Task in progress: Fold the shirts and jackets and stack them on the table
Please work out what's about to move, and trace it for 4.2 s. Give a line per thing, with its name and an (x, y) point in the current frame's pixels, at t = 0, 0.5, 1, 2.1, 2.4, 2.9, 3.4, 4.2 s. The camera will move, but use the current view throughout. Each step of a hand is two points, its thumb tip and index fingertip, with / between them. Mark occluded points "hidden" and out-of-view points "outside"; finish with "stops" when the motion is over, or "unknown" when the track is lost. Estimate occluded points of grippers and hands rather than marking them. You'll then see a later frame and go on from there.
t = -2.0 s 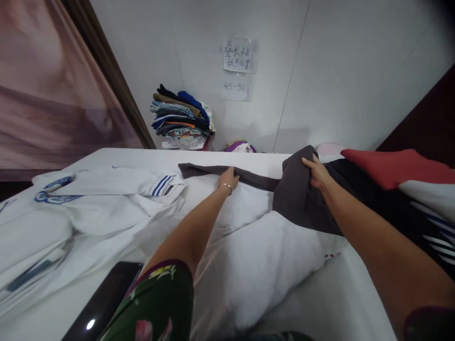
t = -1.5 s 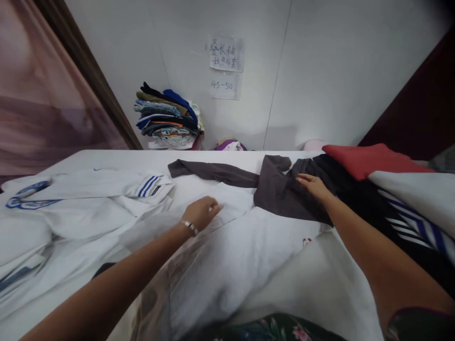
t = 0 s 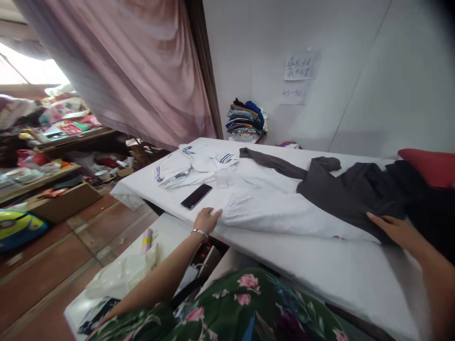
white and dark gray hoodie: (291, 197) (294, 193) (280, 195) (277, 198) (281, 195) (280, 195) (282, 195) (286, 196)
left hand: (220, 209)/(215, 210) (219, 209)/(216, 208) (218, 206)/(214, 211) (240, 215)/(241, 202) (242, 211)/(241, 200) (256, 207)/(249, 193) (236, 191)/(235, 183) (294, 191)/(288, 189)
right hand: (370, 216)/(376, 222) (374, 225)/(379, 229) unknown

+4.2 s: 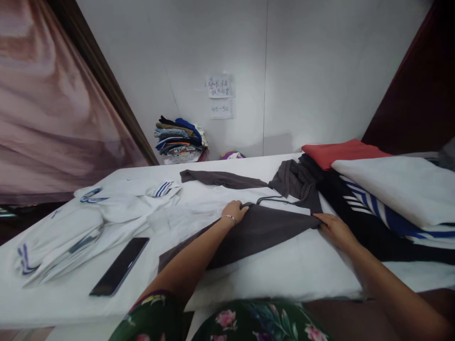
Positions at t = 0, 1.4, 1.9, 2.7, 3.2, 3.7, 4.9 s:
white and dark gray hoodie: (242, 213) (252, 215) (253, 210) (245, 205) (235, 218) (234, 217) (232, 229)
left hand: (246, 206)/(241, 205) (209, 181)/(208, 182) unknown
right hand: (321, 223)/(311, 215) (277, 233)/(269, 217) (276, 234)/(268, 214) (272, 213)/(270, 193) (255, 173)/(257, 170) (278, 115)/(279, 108) (281, 179)/(278, 172)

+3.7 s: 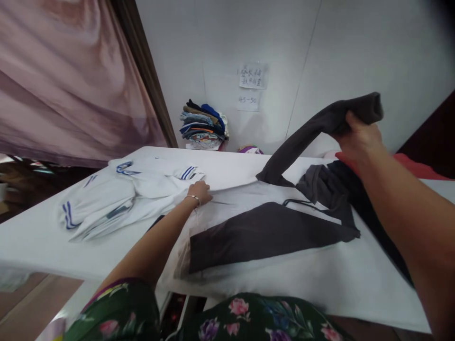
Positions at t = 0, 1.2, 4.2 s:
white and dark gray hoodie: (267, 213) (259, 224) (275, 217)
left hand: (212, 198)/(209, 194) (195, 212)/(195, 213) (273, 239)/(269, 217)
right hand: (343, 112)/(342, 105) (318, 183)/(313, 175) (342, 196)/(346, 182)

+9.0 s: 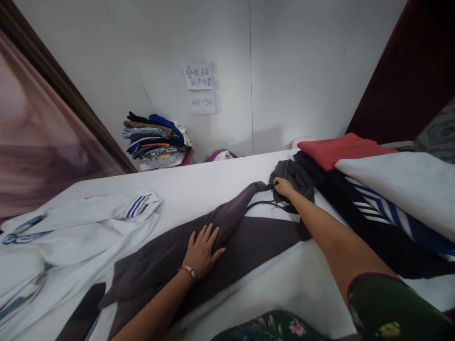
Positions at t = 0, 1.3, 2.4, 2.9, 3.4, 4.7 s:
left hand: (222, 248)/(219, 228) (245, 227)/(241, 214) (230, 205)/(227, 200) (234, 211)/(232, 209) (236, 209)/(233, 212) (229, 206)/(223, 199)
right hand: (278, 187)/(272, 185) (275, 186)/(269, 188) (263, 194)/(256, 193) (266, 199)/(263, 201) (262, 193)/(260, 194) (262, 191)/(257, 183)

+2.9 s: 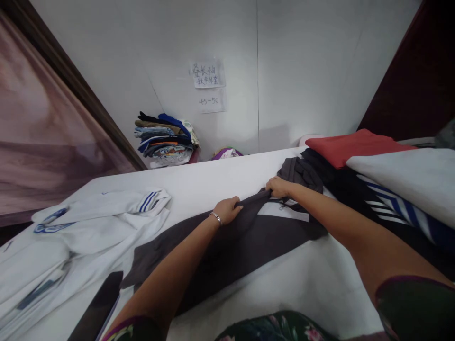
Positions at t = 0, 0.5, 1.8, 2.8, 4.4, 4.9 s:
left hand: (241, 207)/(239, 205) (242, 205)/(239, 208) (235, 202)/(230, 195) (243, 216)/(240, 206) (225, 183)/(241, 183) (222, 206)/(233, 204)
right hand: (273, 195)/(269, 198) (269, 189)/(267, 191) (268, 188)/(263, 180) (308, 155)/(308, 153) (306, 225)/(302, 210) (285, 236)/(279, 214)

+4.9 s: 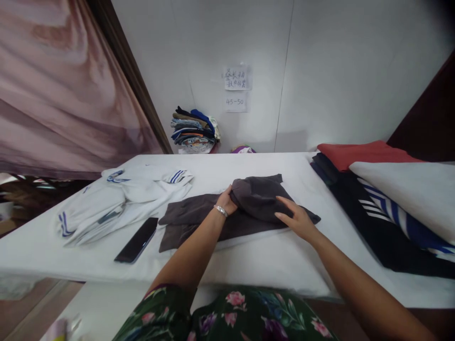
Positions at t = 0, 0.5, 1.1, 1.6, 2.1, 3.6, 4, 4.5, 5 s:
white and dark gray hoodie: (236, 210) (236, 207) (229, 210) (226, 210) (226, 210) (225, 215) stops
right hand: (278, 212)/(277, 196) (274, 170)/(273, 166) (291, 218)/(290, 205) (308, 222)/(298, 214) (277, 192)/(272, 183) (262, 181)/(263, 178) (292, 180)/(290, 176) (304, 220)/(300, 215) (295, 218)/(293, 218)

